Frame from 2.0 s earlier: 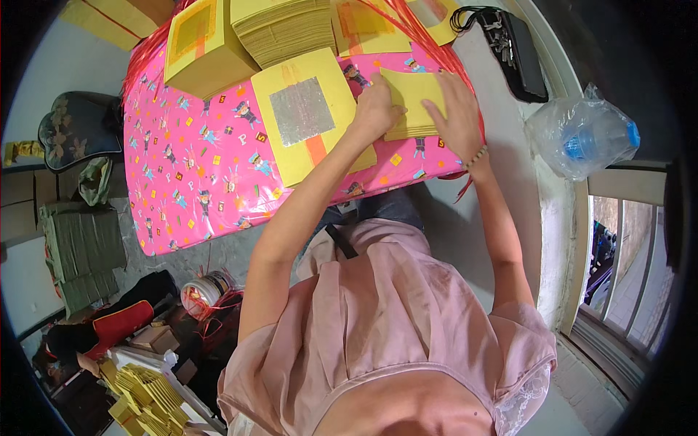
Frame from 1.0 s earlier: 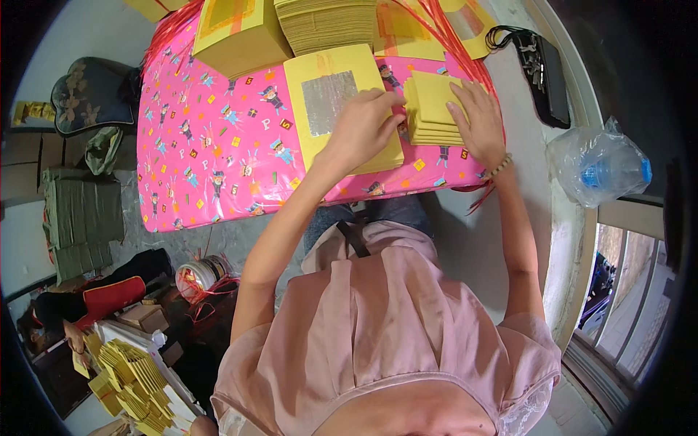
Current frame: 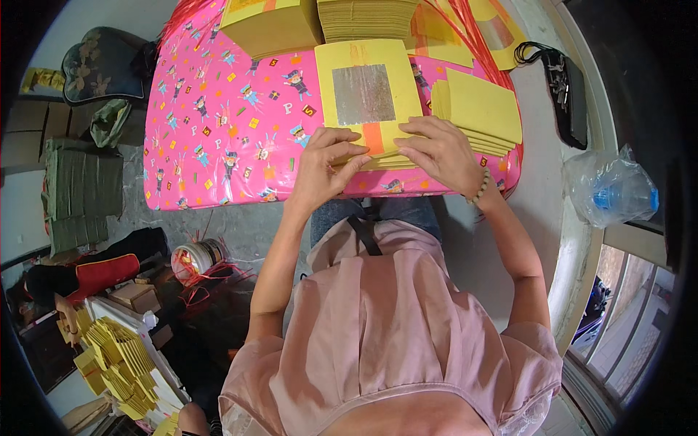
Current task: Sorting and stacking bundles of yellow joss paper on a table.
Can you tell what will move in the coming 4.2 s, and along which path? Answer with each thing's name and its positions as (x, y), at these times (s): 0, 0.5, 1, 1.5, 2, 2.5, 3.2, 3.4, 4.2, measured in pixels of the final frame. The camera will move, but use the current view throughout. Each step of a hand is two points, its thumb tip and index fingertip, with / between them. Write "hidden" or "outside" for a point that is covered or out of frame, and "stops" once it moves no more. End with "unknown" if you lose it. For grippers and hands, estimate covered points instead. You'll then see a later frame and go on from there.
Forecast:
yellow joss paper bundle with silver foil: (368, 98) (368, 96) (367, 95) (366, 89) (366, 72) stops
left hand: (365, 161)/(364, 149) (363, 155)/(363, 147) (364, 148)/(361, 143) (359, 142)/(358, 121) (394, 133)/(390, 88) (395, 111)/(384, 66) (393, 108)/(381, 68) stops
right hand: (406, 153)/(403, 143) (408, 150)/(401, 143) (402, 153)/(400, 135) (403, 132)/(405, 122) (390, 54)/(395, 52) (369, 45)/(369, 39) (357, 47)/(353, 46) (357, 47)/(352, 47) (386, 105)/(387, 71)

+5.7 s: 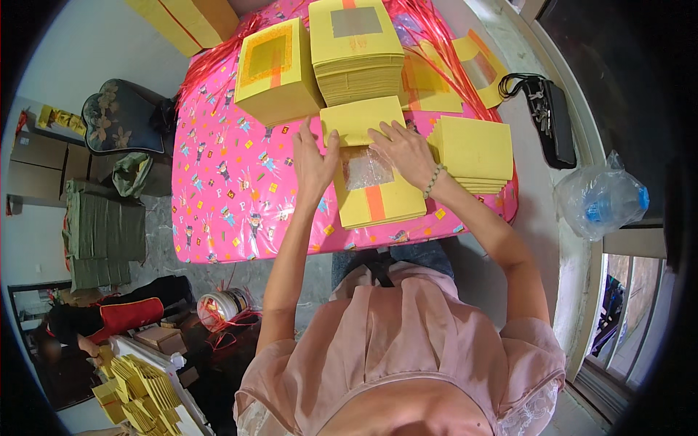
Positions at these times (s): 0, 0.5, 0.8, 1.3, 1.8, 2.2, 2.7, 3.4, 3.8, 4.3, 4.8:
yellow joss paper bundle with silver foil: (363, 121) (376, 126) (428, 133) (475, 152) (471, 158) (471, 158) (470, 148) stops
left hand: (333, 134)/(313, 117) (343, 152)/(321, 128) (385, 156)/(365, 126) (449, 164)/(431, 132) (448, 172)/(429, 141) (446, 173)/(429, 139) (411, 173)/(414, 150) (367, 225)/(366, 206) (365, 222)/(363, 211) (364, 215)/(361, 209) (363, 214)/(362, 209)
right hand: (374, 151)/(372, 132) (405, 148)/(415, 112) (457, 153)/(476, 125) (498, 164)/(507, 144) (490, 166)/(501, 147) (459, 167)/(468, 139) (454, 169)/(461, 141) (402, 219)/(396, 198) (402, 213)/(402, 203) stops

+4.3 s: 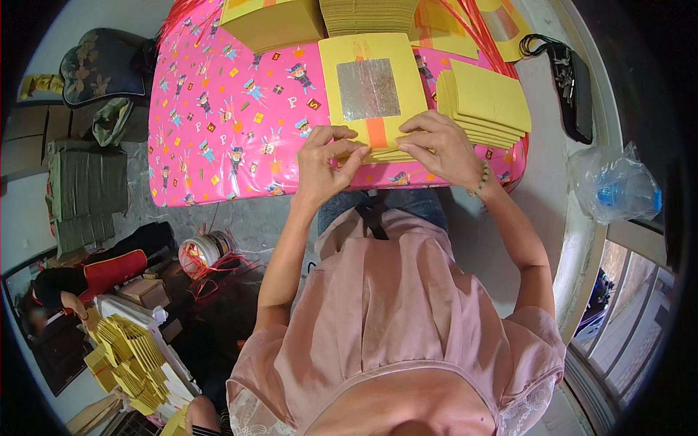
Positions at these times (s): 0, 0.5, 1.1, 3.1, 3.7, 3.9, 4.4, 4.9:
yellow joss paper bundle with silver foil: (372, 93) (371, 93) (370, 88) (359, 47) (359, 48) (361, 47) (363, 46) (369, 49)
left hand: (361, 151)/(359, 144) (360, 150)/(359, 144) (361, 147)/(357, 143) (403, 106)/(387, 65) (402, 107)/(387, 68) (399, 108)/(386, 71) (391, 110)/(382, 67) (372, 109)/(363, 65)
right hand: (405, 148)/(405, 143) (405, 148)/(405, 143) (405, 149)/(398, 133) (353, 46)/(342, 39) (353, 48)/(341, 39) (364, 54)/(353, 37) (383, 103)/(388, 64) (378, 104)/(385, 63)

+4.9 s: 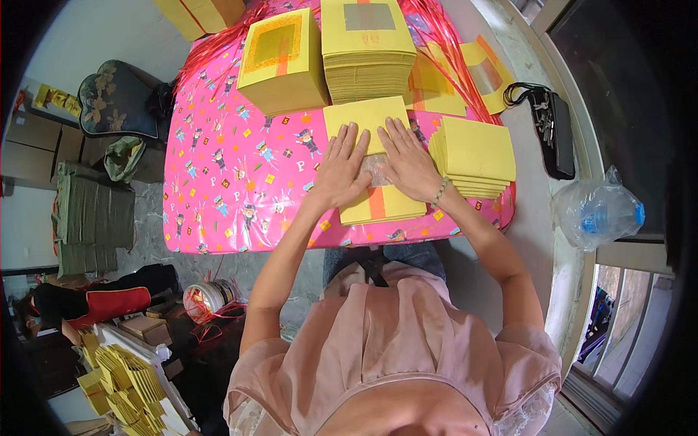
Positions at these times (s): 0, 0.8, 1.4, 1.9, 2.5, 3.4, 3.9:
yellow joss paper bundle with silver foil: (368, 126) (363, 129) (381, 152) (398, 182) (398, 178) (434, 178) (435, 177)
left hand: (372, 173)/(363, 132) (336, 149)/(316, 127) (345, 177)/(335, 155) (332, 207)/(345, 171) (370, 197)/(377, 186) (419, 185)/(419, 152) (423, 176)/(421, 149)
right hand: (377, 167)/(382, 129) (394, 159)/(398, 131) (419, 160)/(421, 140) (437, 173)/(440, 158) (440, 175)/(443, 158) (461, 189)/(472, 161) (433, 215)/(423, 204)

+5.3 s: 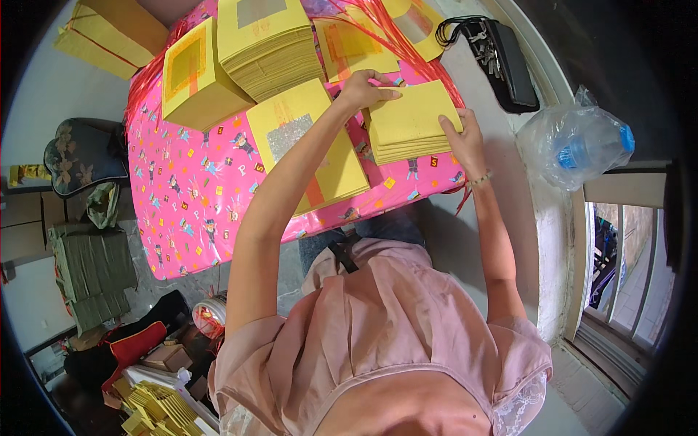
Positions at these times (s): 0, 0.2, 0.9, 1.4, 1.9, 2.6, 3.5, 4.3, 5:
yellow joss paper bundle with silver foil: (414, 112) (413, 113) (407, 115) (409, 116) (412, 98) stops
yellow joss paper bundle with silver foil: (297, 142) (297, 142) (297, 142) (297, 142) (297, 142) (302, 150) (299, 150) (297, 147) (292, 114)
left hand: (399, 96)/(386, 84) (398, 94)/(389, 86) (401, 100)/(389, 89) (395, 99)/(381, 79) (302, 159)/(301, 145) (308, 207)/(301, 195) (303, 201)/(300, 195) (300, 195)/(295, 190) (331, 160)/(312, 121)
right hand: (441, 118)/(449, 114) (441, 118)/(450, 114) (398, 121)/(414, 90) (399, 122)/(413, 89) (405, 100)/(412, 84) (353, 190)/(342, 171) (348, 183)/(348, 175) (342, 183)/(329, 171) (298, 86)/(302, 81)

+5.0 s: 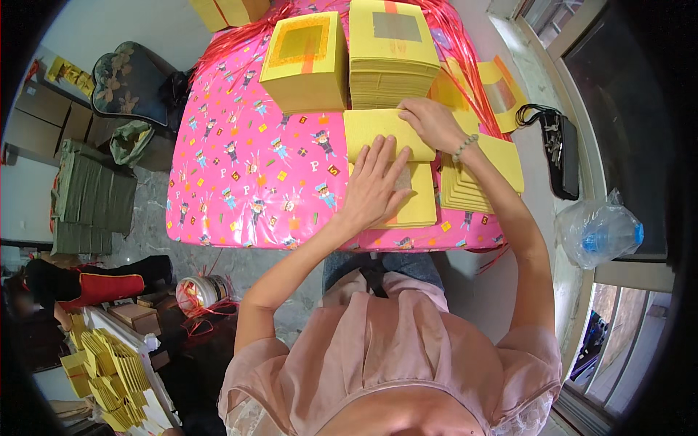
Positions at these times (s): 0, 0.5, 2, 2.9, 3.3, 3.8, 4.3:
left hand: (407, 189)/(407, 149) (409, 180)/(401, 139) (406, 178)/(398, 142) (397, 179)/(395, 140) (388, 186)/(381, 142) (348, 136)/(334, 119) (356, 158)/(342, 128)
right hand: (401, 113)/(403, 109) (380, 114)/(381, 112) (383, 124)/(378, 115) (383, 181)/(400, 136) (383, 186)/(394, 139) (389, 159)/(393, 136) (404, 167)/(419, 135)

